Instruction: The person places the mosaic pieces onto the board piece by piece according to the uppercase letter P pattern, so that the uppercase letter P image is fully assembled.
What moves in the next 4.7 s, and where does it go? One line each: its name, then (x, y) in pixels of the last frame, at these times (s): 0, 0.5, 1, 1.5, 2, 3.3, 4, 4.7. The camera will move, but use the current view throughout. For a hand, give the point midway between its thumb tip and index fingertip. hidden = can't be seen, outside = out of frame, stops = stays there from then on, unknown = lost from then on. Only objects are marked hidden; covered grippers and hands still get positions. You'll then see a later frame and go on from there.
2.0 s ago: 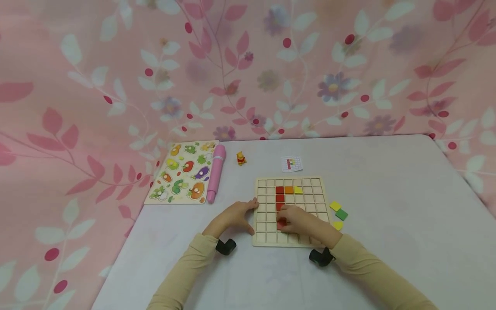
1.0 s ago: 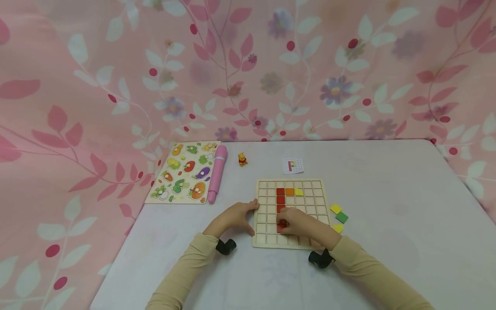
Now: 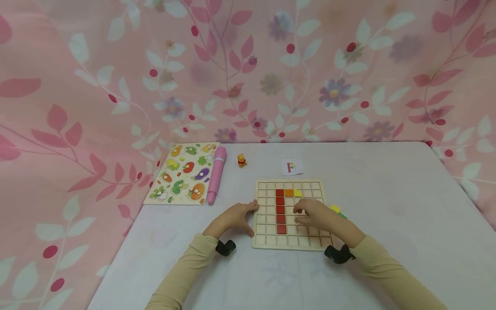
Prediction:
green square tile: (344, 216) (344, 216) (344, 216) (341, 217) (341, 218) (296, 204) (290, 209) (290, 210)
right hand: (293, 219) (324, 202) (341, 204) (339, 220) (339, 221) (293, 207) (287, 211) (291, 207)

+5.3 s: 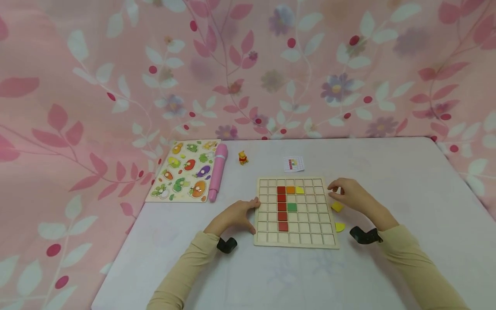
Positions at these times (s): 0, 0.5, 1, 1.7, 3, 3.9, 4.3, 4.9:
yellow quarter-circle tile: (339, 226) (339, 226) (339, 226) (341, 224) (301, 205) stops
right hand: (329, 194) (338, 208) (337, 225) (337, 228) (298, 208) (298, 209) (303, 202) (334, 205)

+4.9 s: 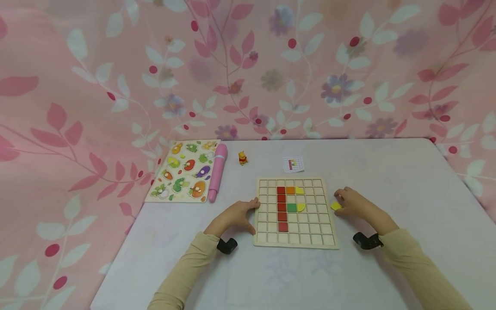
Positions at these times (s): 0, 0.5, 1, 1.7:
yellow square tile: (336, 206) (334, 201) (318, 191) (304, 199)
right hand: (334, 205) (334, 202) (317, 193) (302, 200)

